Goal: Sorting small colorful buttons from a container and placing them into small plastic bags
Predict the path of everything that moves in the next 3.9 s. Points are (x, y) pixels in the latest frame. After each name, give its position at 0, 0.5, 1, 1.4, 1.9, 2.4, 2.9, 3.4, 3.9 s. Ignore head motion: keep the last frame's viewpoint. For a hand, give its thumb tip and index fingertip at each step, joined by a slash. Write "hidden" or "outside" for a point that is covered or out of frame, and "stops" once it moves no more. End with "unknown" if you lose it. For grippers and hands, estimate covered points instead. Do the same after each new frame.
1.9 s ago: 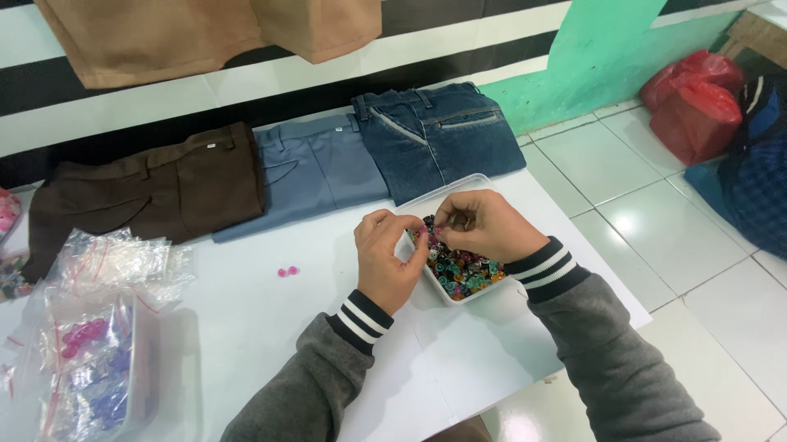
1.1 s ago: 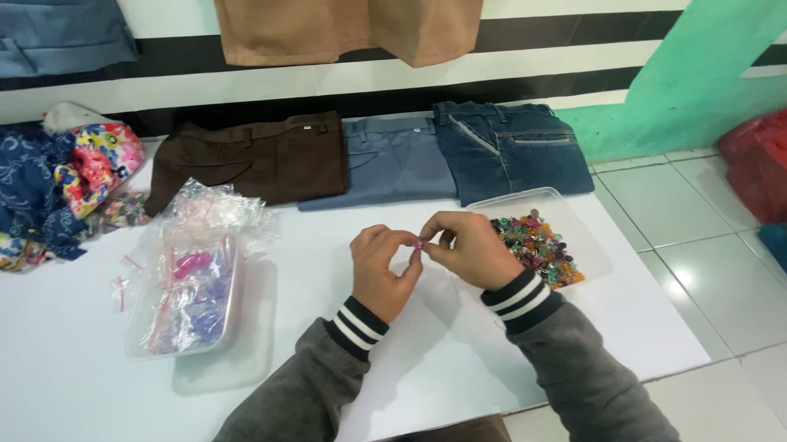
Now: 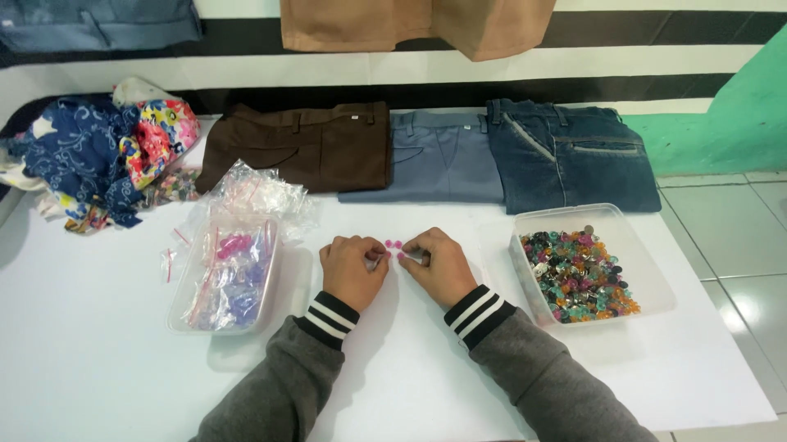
left hand: (385, 260)/(382, 257) (387, 261)/(386, 255) (384, 258)/(383, 250) (384, 257)/(382, 251) (390, 257)/(389, 245) (450, 280)/(455, 250) (574, 272)/(586, 267) (571, 269)/(571, 259) (597, 265)/(601, 250)
right hand: (404, 259)/(405, 251) (402, 258)/(402, 249) (403, 258)/(402, 248) (404, 260)/(403, 250) (404, 269)/(406, 253) (440, 294)/(438, 271) (603, 289)/(595, 278) (587, 268)/(578, 264) (593, 249)/(580, 263)

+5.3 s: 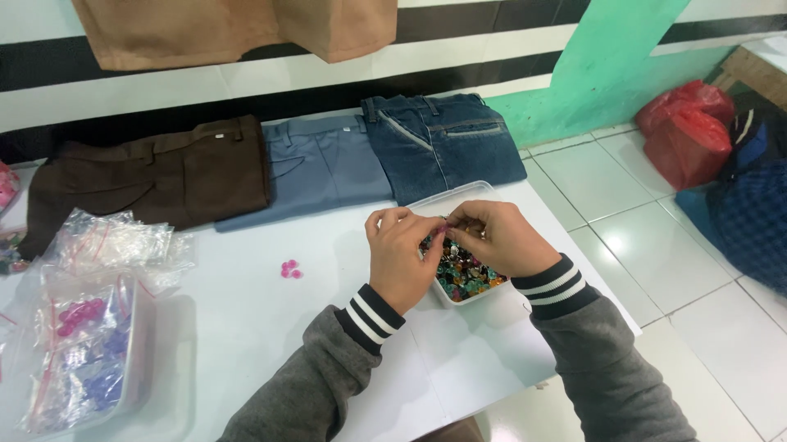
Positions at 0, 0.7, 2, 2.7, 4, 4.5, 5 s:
pink button: (440, 230) (351, 260) (285, 284) stops
pink button: (446, 228) (356, 257) (292, 282) (294, 274) stops
left hand: (441, 235)/(443, 226) (353, 271)/(353, 259) (282, 292)/(281, 286) (275, 283)/(275, 278) (273, 287)/(270, 287) (311, 319)/(306, 331) (364, 354)/(370, 340)
right hand: (453, 234)/(449, 229) (359, 260)/(360, 251) (300, 284)/(299, 281) (304, 273)/(301, 272) (307, 286)/(303, 275) (325, 317)/(319, 302) (363, 360)/(361, 320)

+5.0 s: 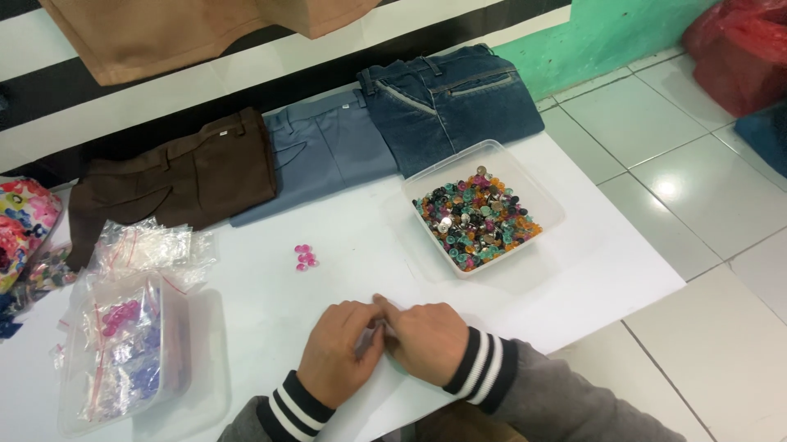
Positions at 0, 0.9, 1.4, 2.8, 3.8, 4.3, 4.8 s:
pink button: hidden hidden hidden hidden hidden (381, 221) (324, 262)
left hand: (379, 330)/(383, 315) (426, 226)/(449, 211) (428, 214)/(441, 202) (448, 213)/(447, 203) (444, 218)/(441, 206) (381, 237)/(375, 229) (308, 276)/(306, 267)
right hand: (383, 334)/(377, 296) (492, 222)/(489, 213) (477, 201)/(475, 195) (482, 189)/(478, 177) (453, 202)/(448, 191) (387, 226)/(381, 218) (325, 268)/(325, 262)

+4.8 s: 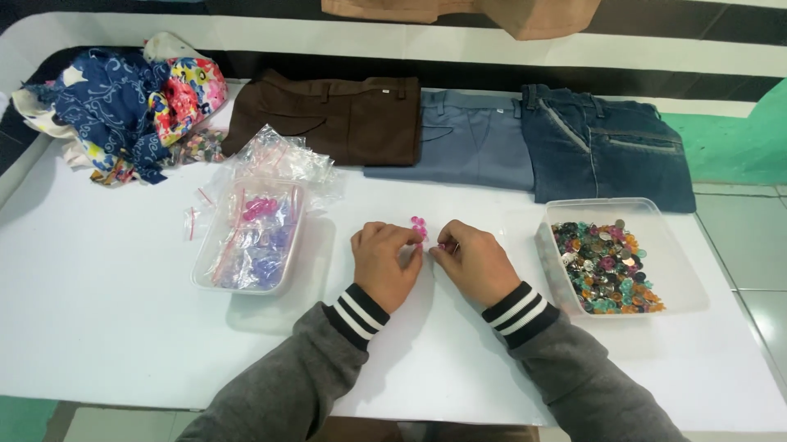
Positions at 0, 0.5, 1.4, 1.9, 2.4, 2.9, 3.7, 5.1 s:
small clear zip bag: hidden hidden hidden hidden hidden (383, 149) (427, 199) (433, 207)
pink button: (440, 247) (427, 247) (424, 244) (424, 246) (424, 246) hidden hidden hidden
left hand: (418, 252)/(420, 244) (413, 256)/(414, 247) (414, 248)/(410, 244) (385, 206)/(365, 186) (376, 188)/(337, 177) (425, 204)/(399, 161) (411, 199)/(421, 180) (438, 221)/(445, 189)
right hand: (439, 252)/(440, 247) (428, 254)/(426, 247) (430, 251)/(429, 244) (431, 255)/(429, 251) (434, 257)/(431, 253) (454, 217)/(442, 225) (448, 205)/(441, 202) (450, 210)/(444, 206)

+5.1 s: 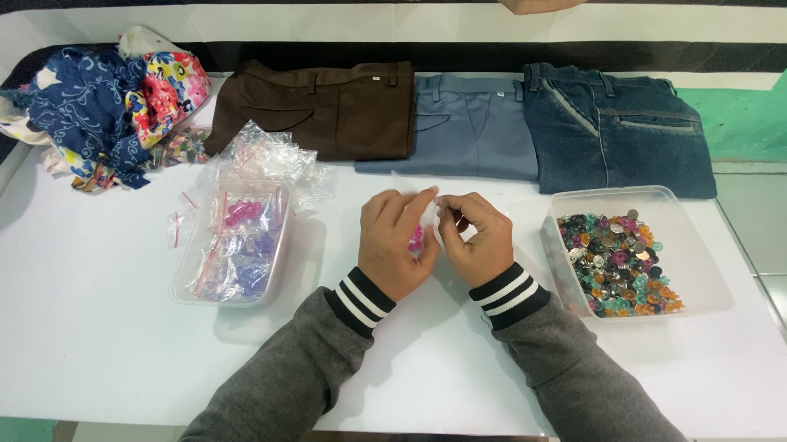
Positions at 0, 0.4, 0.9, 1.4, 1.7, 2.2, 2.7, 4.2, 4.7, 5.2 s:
small clear zip bag: (424, 209) (431, 218) (431, 218) (429, 219) (421, 221) (422, 217) (416, 218) (400, 203) (380, 202) (384, 204)
left hand: (430, 224)/(436, 189) (438, 226)/(439, 188) (436, 227)/(437, 192) (442, 230)/(434, 189) (434, 225)/(430, 190) (440, 227)/(428, 186) (435, 225)/(423, 189) (415, 215)/(401, 180) (402, 205)/(384, 176) (403, 210)/(386, 179)
right hand: (444, 211)/(436, 207) (439, 210)/(433, 209) (441, 210)/(435, 207) (446, 207)/(448, 197) (426, 220)/(432, 219) (433, 212)/(427, 220) (437, 207)/(422, 212) (419, 196)/(407, 180) (423, 237)/(407, 239) (425, 233)/(419, 225)

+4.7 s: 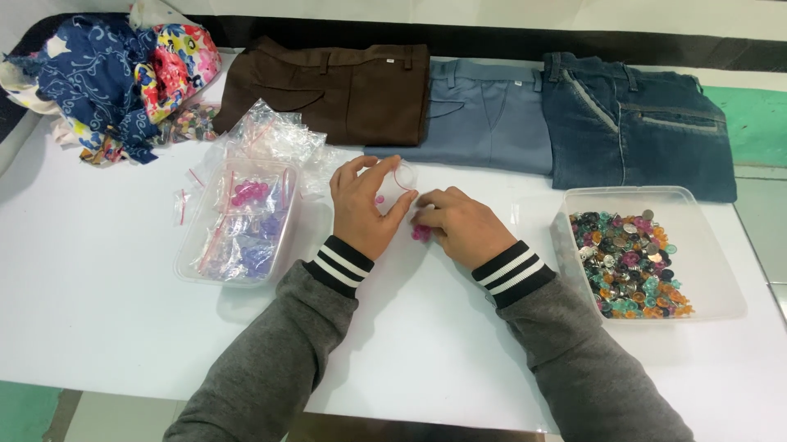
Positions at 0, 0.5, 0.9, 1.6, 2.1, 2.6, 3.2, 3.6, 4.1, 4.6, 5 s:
small clear zip bag: (392, 188) (396, 191) (409, 202) (395, 191) (408, 195) (398, 191) (406, 197) (412, 208) (426, 225) (418, 226) (419, 221)
left hand: (415, 192)/(398, 161) (415, 198)/(400, 165) (429, 210)/(418, 177) (416, 196)/(399, 165) (428, 204)/(412, 172) (418, 197)/(401, 164) (427, 207)/(412, 172) (434, 216)/(426, 180) (405, 212)/(397, 212) (405, 212)/(395, 220) (404, 209)/(398, 220)
right hand: (434, 226)/(417, 227) (436, 222)/(430, 214) (433, 194)/(425, 183) (434, 240)/(423, 240) (448, 184)/(440, 171) (423, 232)/(425, 203) (449, 184)/(450, 175) (424, 206)/(430, 205) (447, 192)/(446, 190) (430, 231)/(428, 227) (424, 240)/(424, 227)

